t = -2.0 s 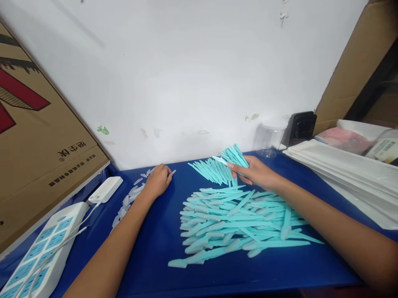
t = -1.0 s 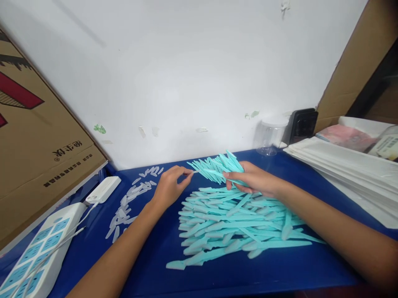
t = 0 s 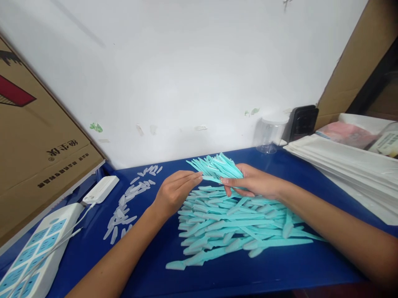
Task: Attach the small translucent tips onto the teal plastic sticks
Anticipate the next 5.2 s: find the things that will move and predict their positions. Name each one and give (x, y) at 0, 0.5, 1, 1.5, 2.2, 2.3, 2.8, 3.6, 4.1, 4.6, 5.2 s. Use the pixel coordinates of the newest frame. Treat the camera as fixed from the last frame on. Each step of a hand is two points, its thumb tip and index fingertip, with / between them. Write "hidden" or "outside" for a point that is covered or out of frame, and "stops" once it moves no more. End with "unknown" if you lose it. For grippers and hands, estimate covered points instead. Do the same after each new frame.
small translucent tip: hidden hidden (164, 170) (181, 169) (198, 171) (197, 171) (197, 170) (199, 172) (194, 168) (197, 170) (203, 176)
left hand: (194, 187)/(206, 183) (159, 166)/(158, 166) (161, 172)/(162, 172) (179, 172)/(180, 172) (195, 173)/(195, 170) (195, 173)/(195, 169) (196, 173)/(194, 169) (195, 174)/(190, 167) (193, 170)/(192, 162) (195, 170)/(198, 168) (200, 178)/(201, 174)
right hand: (223, 185)/(230, 192) (224, 176)/(231, 185) (222, 181)/(229, 183) (223, 183)/(228, 185) (223, 182)/(233, 192) (223, 181)/(233, 195) (224, 182)/(236, 196) (225, 183)/(240, 199) (225, 186)/(238, 201) (225, 183)/(237, 195) (225, 184)/(237, 193)

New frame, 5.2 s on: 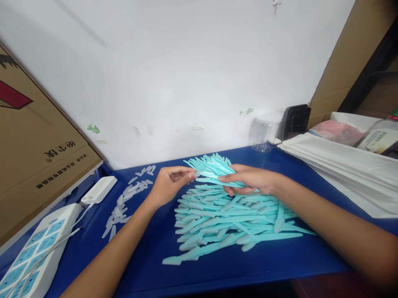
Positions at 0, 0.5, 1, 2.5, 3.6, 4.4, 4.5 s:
small translucent tip: (198, 174) (203, 180) (205, 183) hidden hidden hidden hidden
small translucent tip: hidden hidden hidden hidden (159, 170) (167, 189) (181, 180)
left hand: (195, 176)/(196, 172) (200, 181)/(199, 180) (202, 185)/(202, 184) (155, 172)/(149, 175) (159, 172)/(161, 169) (177, 185)/(174, 184) (183, 176)/(183, 175)
right hand: (219, 181)/(230, 189) (220, 187)/(228, 194) (220, 189)/(224, 192) (218, 185)/(222, 180) stops

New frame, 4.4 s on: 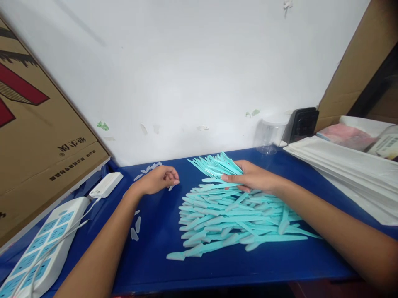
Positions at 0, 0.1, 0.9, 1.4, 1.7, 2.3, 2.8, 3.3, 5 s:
small translucent tip: (172, 186) (185, 178) (199, 173) (200, 174) (207, 176) hidden hidden hidden hidden
small translucent tip: hidden hidden hidden hidden hidden hidden (153, 179) (181, 181) (209, 179)
left hand: (182, 183)/(179, 182) (188, 174)/(188, 173) (197, 171)/(196, 173) (199, 171)/(196, 176) (205, 176)/(201, 182) (202, 178)/(198, 185) (154, 187)/(156, 182) (183, 180)/(178, 183) (204, 181)/(205, 178)
right hand: (222, 182)/(227, 179) (222, 181)/(226, 179) (222, 184)/(226, 182) (223, 186)/(227, 184) (221, 188)/(229, 186) (220, 186)/(228, 184) (222, 181)/(234, 181) (222, 179)/(233, 181) (222, 188)/(229, 189)

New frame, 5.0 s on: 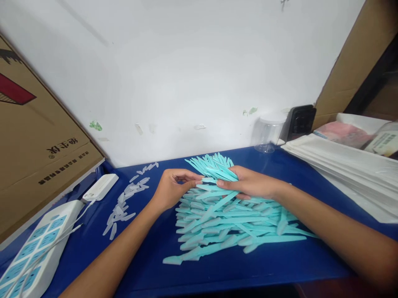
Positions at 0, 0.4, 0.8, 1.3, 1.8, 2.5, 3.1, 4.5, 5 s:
small translucent tip: hidden hidden hidden hidden hidden (172, 167) (197, 172) hidden hidden
left hand: (201, 182)/(202, 179) (201, 183)/(201, 181) (182, 170)/(181, 169) (144, 189)/(146, 185) (151, 186)/(151, 183) (175, 169)/(175, 168) (194, 176)/(195, 173) (184, 169)/(182, 168) (160, 171)/(158, 172)

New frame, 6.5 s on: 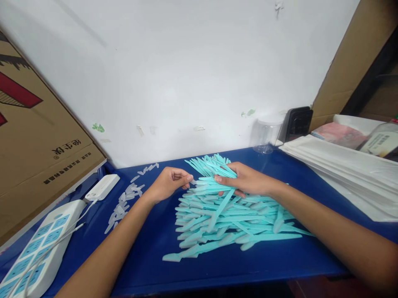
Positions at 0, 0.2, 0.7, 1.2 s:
small translucent tip: (193, 182) (196, 177) (197, 176) (202, 178)

